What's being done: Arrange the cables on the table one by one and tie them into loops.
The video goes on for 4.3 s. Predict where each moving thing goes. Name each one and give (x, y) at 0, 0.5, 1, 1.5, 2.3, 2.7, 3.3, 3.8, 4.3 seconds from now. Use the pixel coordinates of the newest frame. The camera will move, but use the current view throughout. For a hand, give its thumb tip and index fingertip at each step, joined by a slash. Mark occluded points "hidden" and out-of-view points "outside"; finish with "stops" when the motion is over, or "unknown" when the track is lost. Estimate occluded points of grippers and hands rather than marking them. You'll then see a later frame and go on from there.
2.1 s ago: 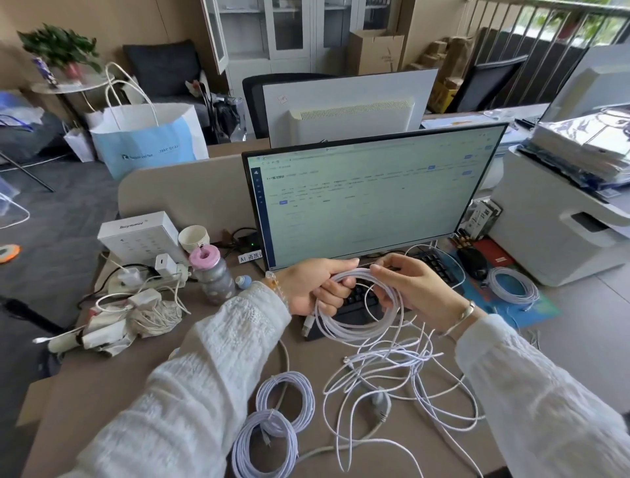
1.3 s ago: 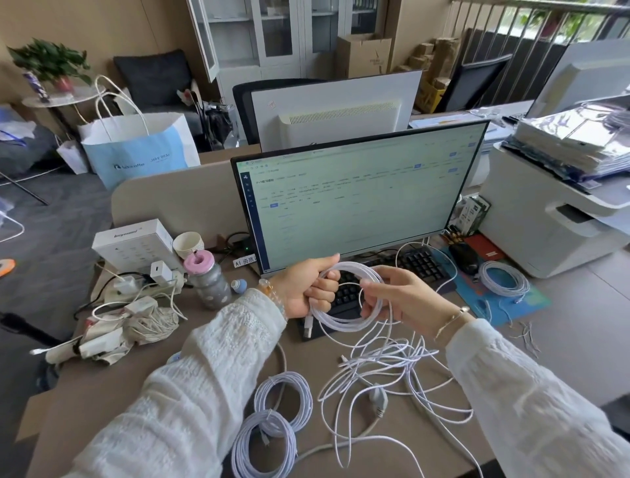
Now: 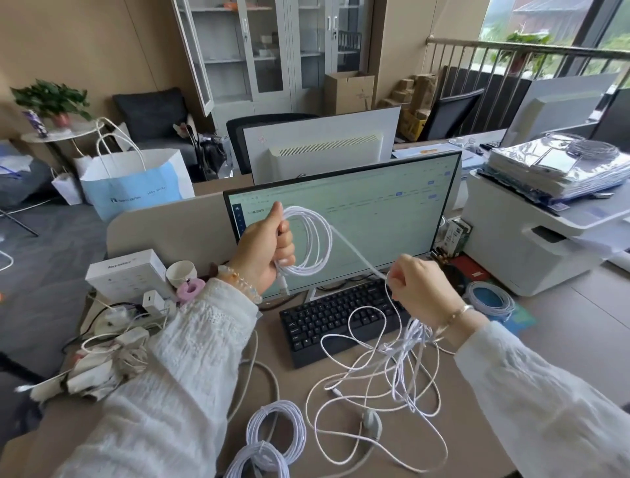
long white cable: (307, 242) (337, 274) (318, 277) (306, 293) (352, 330) (391, 293) (408, 259) (402, 297) (384, 335)
left hand: (279, 202)/(281, 230) (338, 250)/(340, 280) (331, 242)/(328, 266) (328, 269)/(315, 285) (374, 285)/(352, 311) (328, 282)/(330, 305) (394, 339)/(392, 324) (346, 246)/(349, 254) (403, 285)/(366, 313)
right hand: (390, 278)/(392, 282) (335, 301)/(330, 304) (373, 316)/(363, 314) (381, 287)/(373, 287) (354, 311)/(350, 301) (407, 274)/(413, 295) (430, 243)/(434, 264) (407, 270)/(422, 291) (372, 292)/(382, 314)

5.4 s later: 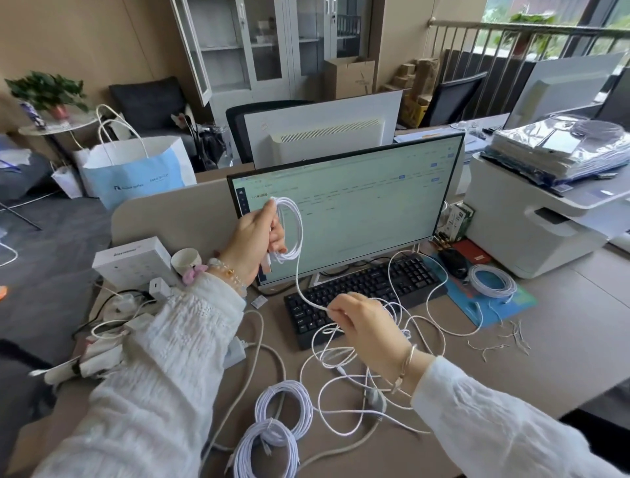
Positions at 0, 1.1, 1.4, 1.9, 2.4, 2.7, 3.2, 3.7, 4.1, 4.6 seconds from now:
long white cable: (285, 232) (320, 227) (302, 220) (333, 254) (349, 308) (327, 264) (311, 217) (310, 217) (308, 226) (317, 220)
left hand: (273, 200)/(272, 228) (300, 183)/(287, 207) (285, 180)/(278, 204) (333, 220)/(334, 251) (365, 255)/(351, 276) (335, 217)/(318, 240) (299, 172)/(293, 199) (289, 169)/(285, 201) (294, 175)/(282, 209) (299, 174)/(299, 204)
right hand: (330, 308)/(330, 313) (373, 299)/(376, 304) (388, 292)/(396, 297) (349, 266)/(357, 269) (347, 266)/(369, 260) (381, 273)/(382, 271) (398, 250)/(394, 252) (412, 235)/(401, 232) (398, 287)/(395, 284) (381, 277)/(380, 289)

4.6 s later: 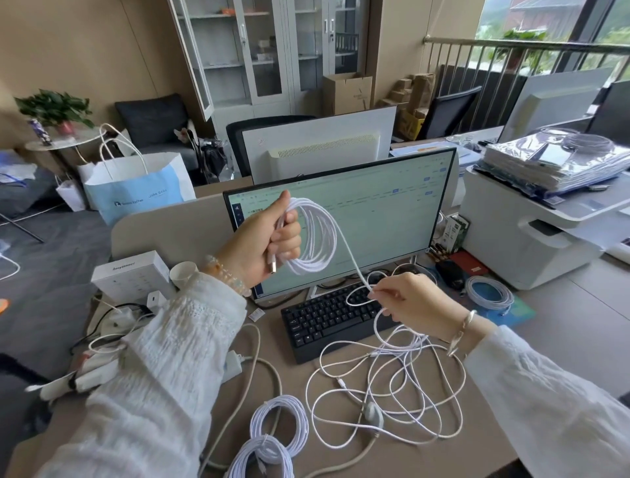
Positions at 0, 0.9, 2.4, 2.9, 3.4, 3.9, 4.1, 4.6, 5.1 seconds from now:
long white cable: (308, 236) (324, 298) (325, 252) (286, 244) (344, 303) (307, 216) (283, 200) (316, 255) (344, 308)
left hand: (290, 192)/(289, 221) (344, 270)/(333, 286) (302, 202)/(301, 230) (277, 212)/(282, 234) (354, 252)/(345, 281) (275, 173)/(276, 199) (244, 158)/(253, 185) (323, 229)/(321, 258) (356, 260)/(344, 282)
right hand: (372, 291)/(372, 303) (385, 292)/(362, 273) (320, 337)/(313, 317) (342, 311)/(345, 313) (347, 270)/(363, 263) (387, 313)/(386, 316) (385, 327)/(391, 321) (353, 276)/(356, 279) (367, 259)/(370, 260)

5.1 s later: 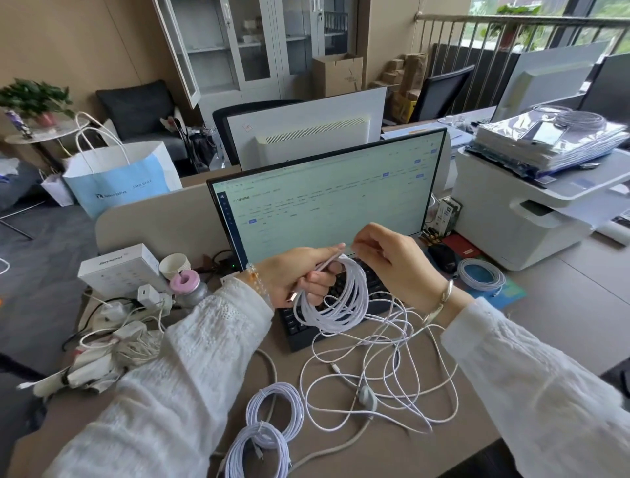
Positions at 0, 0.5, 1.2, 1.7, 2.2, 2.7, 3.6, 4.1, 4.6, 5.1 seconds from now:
long white cable: (333, 295) (333, 279) (288, 224) (318, 282) (323, 266) (310, 233) (344, 301) (397, 341) (473, 322) (490, 320)
left hand: (344, 246)/(331, 269) (329, 224)/(323, 255) (279, 188)/(283, 210) (341, 248)/(327, 277) (308, 213)/(307, 243) (285, 189)/(295, 217) (345, 253)/(345, 280) (414, 289)/(394, 307) (469, 277)/(460, 299) (480, 280)/(481, 299)
right hand: (355, 244)/(358, 245) (363, 249)/(366, 257) (352, 296)/(351, 294) (325, 255)/(330, 253) (379, 242)/(382, 246) (356, 304)/(366, 311) (360, 276)/(378, 276) (403, 287)/(402, 297) (468, 294)/(453, 296) (510, 293)/(497, 301)

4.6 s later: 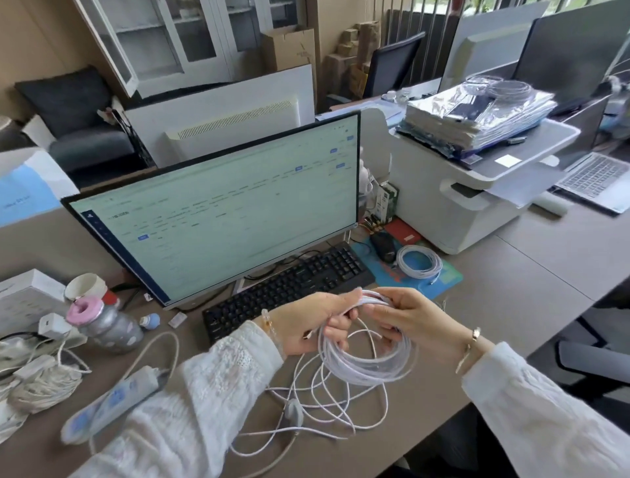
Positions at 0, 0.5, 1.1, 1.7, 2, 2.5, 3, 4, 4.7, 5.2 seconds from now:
long white cable: (367, 340) (402, 325) (396, 313) (390, 303) (392, 295) (408, 295) (416, 297) (432, 308) (445, 326) (423, 325)
white twist tie: (420, 287) (420, 287) (422, 289) (406, 271) (406, 254) (411, 276) (415, 268) (434, 276) (428, 278) (429, 285)
left hand: (362, 289)/(354, 315) (395, 281)/(392, 303) (383, 288)/(394, 300) (378, 278)/(391, 291) (378, 272)/(390, 283) (397, 265)/(409, 277) (413, 265)/(405, 289) (446, 288)/(442, 294) (451, 286)/(444, 296) (446, 304)/(429, 313)
right hand: (362, 308)/(353, 309) (424, 292)/(412, 301) (428, 294)/(429, 290) (415, 277)/(413, 275) (409, 263)/(401, 246) (419, 274)/(413, 272) (430, 273)/(424, 267) (440, 276)/(428, 274) (436, 274)/(431, 280) (434, 275)/(434, 284)

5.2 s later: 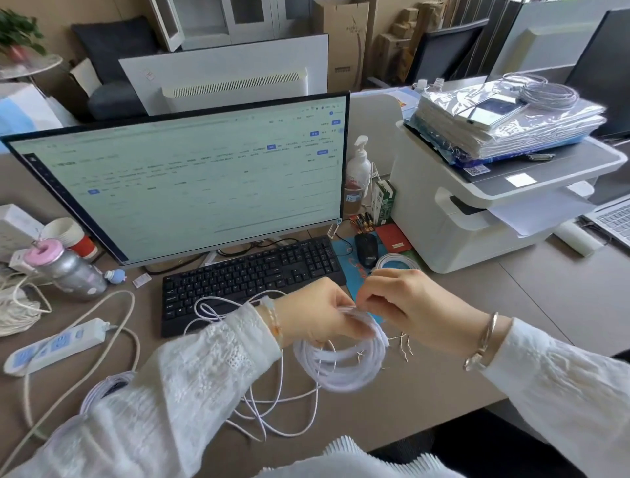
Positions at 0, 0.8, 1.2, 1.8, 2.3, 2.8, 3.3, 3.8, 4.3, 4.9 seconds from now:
long white cable: (341, 350) (356, 297) (359, 313) (319, 334) (211, 437) (165, 474) stops
tangled white cable: (264, 370) (264, 370) (264, 370) (264, 370) (264, 370) (264, 370) (253, 352) (256, 352) (270, 351) (265, 324)
white twist tie: (356, 306) (370, 288) (371, 290) (314, 294) hidden hidden hidden hidden hidden hidden
left hand: (371, 332)/(350, 338) (376, 298)/(364, 296) (376, 313)/(371, 249) (318, 311)/(324, 303) (184, 420)/(191, 408) outside/(135, 447) (145, 425)/(150, 412) (186, 368)/(197, 360) (198, 365)/(207, 361) (193, 326)/(197, 321)
right hand: (361, 297)/(362, 306) (374, 284)/(372, 279) (369, 297)/(363, 276) (319, 322)/(319, 308) (224, 422)/(233, 418) (168, 476)/(195, 435) (221, 407)/(222, 402) (260, 349)/(258, 343) (235, 400)/(240, 388) (272, 344)/(270, 343)

